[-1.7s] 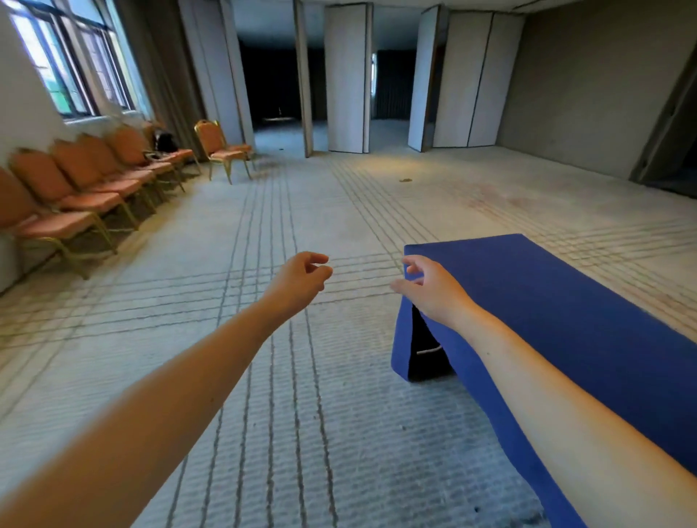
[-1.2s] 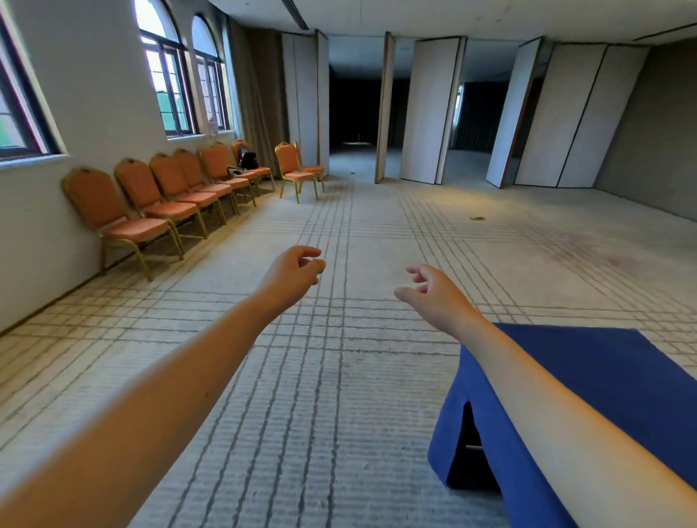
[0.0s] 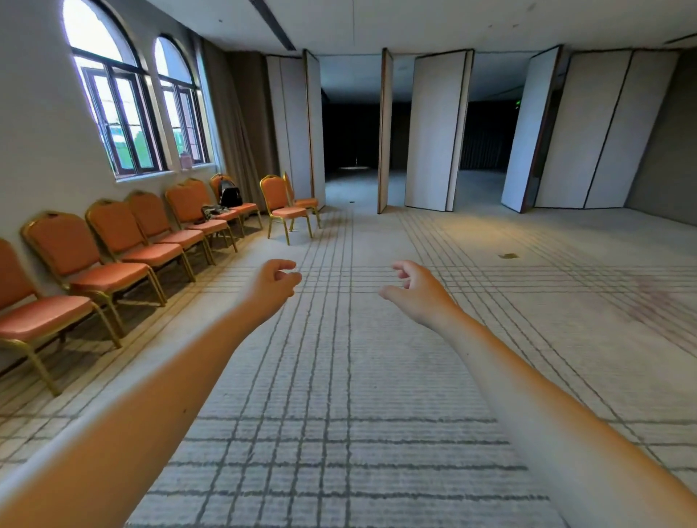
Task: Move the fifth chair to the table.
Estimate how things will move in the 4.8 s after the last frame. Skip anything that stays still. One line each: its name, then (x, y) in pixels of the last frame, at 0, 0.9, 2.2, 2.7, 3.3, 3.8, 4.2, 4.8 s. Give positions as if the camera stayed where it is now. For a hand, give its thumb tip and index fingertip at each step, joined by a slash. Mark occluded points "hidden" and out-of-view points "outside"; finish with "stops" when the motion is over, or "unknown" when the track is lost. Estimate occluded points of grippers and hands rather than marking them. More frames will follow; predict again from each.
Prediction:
left hand: (299, 272)/(296, 263) (310, 207)/(308, 206) (322, 177)/(321, 176) (325, 171)/(325, 170) (321, 169)/(320, 169) (314, 167)/(313, 168) (305, 167)/(303, 167) (286, 173)/(283, 174)
right hand: (378, 284)/(388, 263) (342, 212)/(347, 206) (335, 176)/(337, 174) (335, 171)/(337, 169) (331, 168)/(332, 167) (323, 167)/(323, 166) (311, 166)/(310, 166) (293, 171)/(291, 171)

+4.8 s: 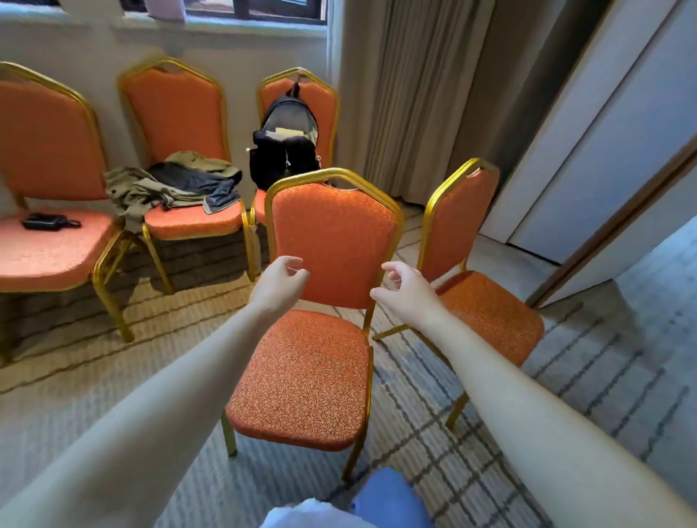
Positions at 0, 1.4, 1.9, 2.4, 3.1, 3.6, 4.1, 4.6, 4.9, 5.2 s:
left hand: (306, 269)/(302, 260) (285, 413)/(278, 421) (280, 408)/(280, 430) (272, 419)/(284, 433) (271, 418)/(277, 431) (260, 418)/(268, 438) (244, 462)/(264, 486) outside outside outside
right hand: (371, 285)/(381, 262) (322, 308)/(313, 301) (309, 320)/(304, 304) (299, 322)/(300, 319) (297, 322)/(303, 323) (283, 314)/(289, 319) (260, 296)/(262, 311) (239, 356)/(245, 371) (177, 410)/(185, 422) (37, 497)/(72, 486)

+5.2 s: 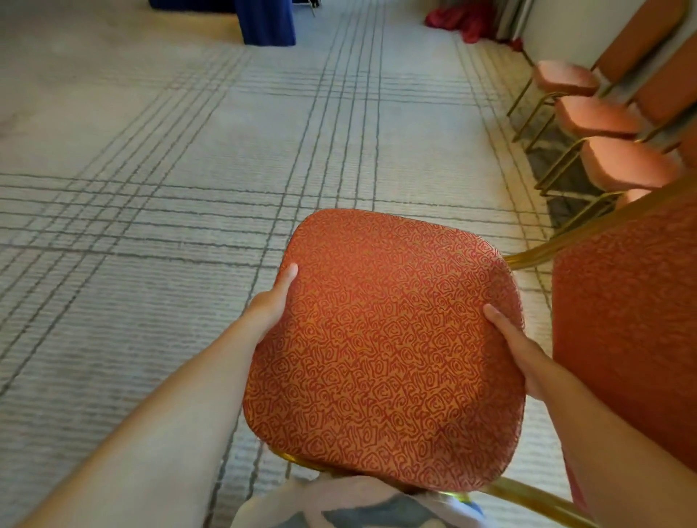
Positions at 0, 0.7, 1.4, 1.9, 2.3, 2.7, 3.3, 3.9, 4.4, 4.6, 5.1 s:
left hand: (294, 260)/(288, 295) (292, 140)/(285, 181) (304, 34)/(299, 76) (316, 0)/(308, 39) outside/(309, 31) outside outside outside outside outside outside
right hand: (481, 306)/(474, 325) (414, 144)/(417, 177) (393, 52)/(398, 85) (390, 13)/(392, 43) (378, 10)/(382, 38) outside/(375, 7) outside outside outside outside outside

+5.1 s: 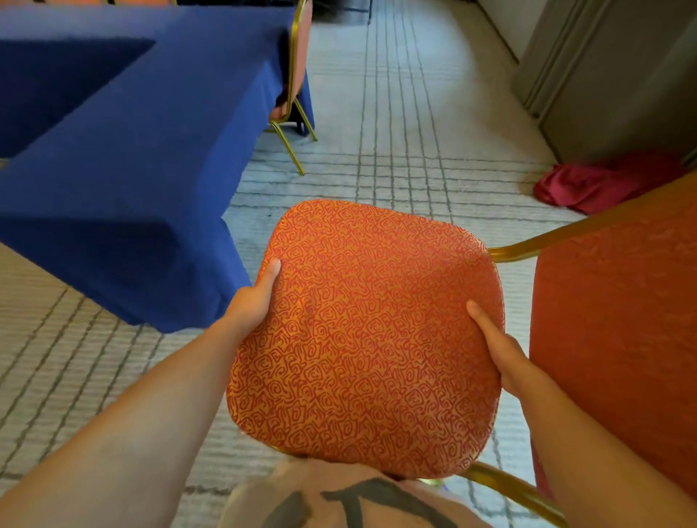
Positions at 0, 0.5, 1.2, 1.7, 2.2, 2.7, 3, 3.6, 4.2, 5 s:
left hand: (274, 257)/(270, 294) (300, 119)/(293, 166) (290, 54)/(285, 96) (292, 72)/(290, 101) (297, 122)/(294, 139) (297, 131)/(295, 145) (305, 130)/(293, 132) (318, 83)/(314, 87) (332, 28)/(327, 33) (361, 39)/(352, 47)
right hand: (469, 303)/(460, 321) (428, 140)/(430, 168) (376, 73)/(381, 100) (362, 92)/(368, 108) (360, 126)/(362, 137) (361, 132)/(366, 142) (358, 134)/(372, 137) (349, 88)/(357, 87) (360, 38)/(362, 35) (380, 42)/(371, 39)

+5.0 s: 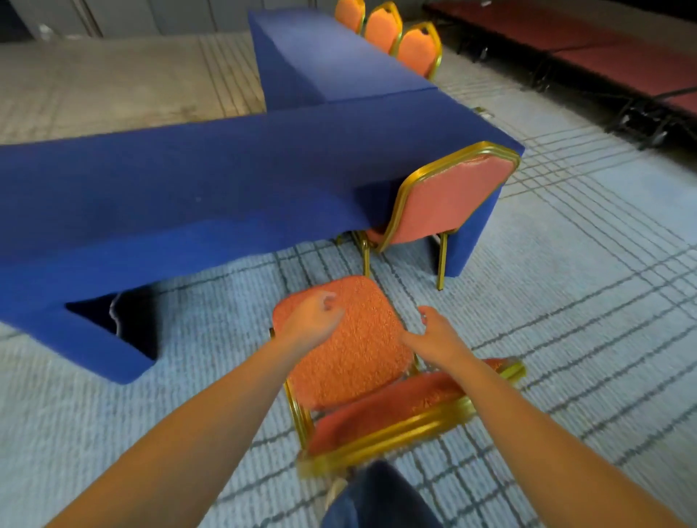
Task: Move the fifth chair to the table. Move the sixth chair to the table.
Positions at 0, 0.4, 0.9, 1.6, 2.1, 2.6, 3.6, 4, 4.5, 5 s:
left hand: (342, 305)/(334, 295) (339, 351)/(322, 352) (341, 395)/(330, 404) (341, 405)/(318, 424) (327, 388)/(301, 428) (311, 338)/(285, 375) (280, 222)/(260, 234) (281, 210)/(273, 223) (242, 169)/(240, 177) outside
right hand: (393, 335)/(420, 307) (403, 356)/(411, 332) (427, 373)/(433, 372) (420, 366)/(438, 374) (413, 357)/(437, 379) (393, 310)/(417, 331) (346, 215)/(358, 227) (333, 206)/(343, 215) (263, 157)/(259, 154) (44, 192)/(17, 172)

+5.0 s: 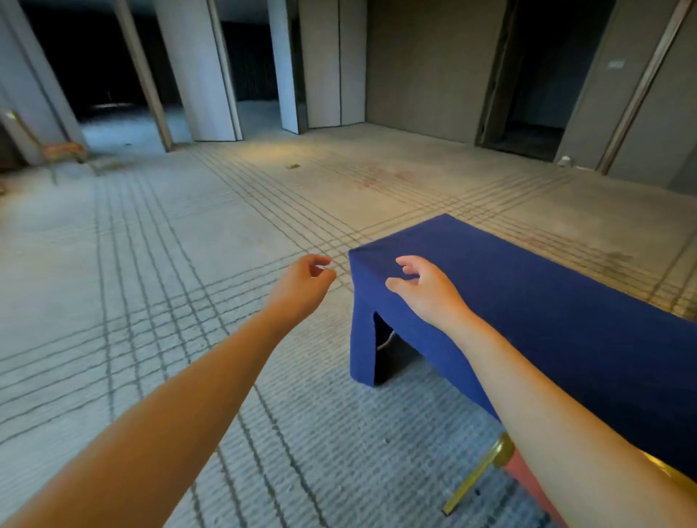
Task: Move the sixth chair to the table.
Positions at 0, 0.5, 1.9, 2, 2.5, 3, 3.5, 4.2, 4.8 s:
left hand: (332, 269)/(329, 260) (180, 209)/(173, 205) (106, 139)/(103, 139) (103, 135)/(100, 135) (91, 119)/(86, 120) (81, 107)/(76, 108) (75, 97)/(71, 99) (58, 93)/(55, 94) (62, 92)/(59, 93)
right hand: (387, 275)/(395, 254) (240, 199)/(247, 183) (136, 130)/(142, 125) (131, 127)/(137, 122) (120, 117)/(124, 114) (109, 102)/(114, 99) (102, 99)/(107, 97) (81, 94)/(85, 91) (82, 92)/(84, 90)

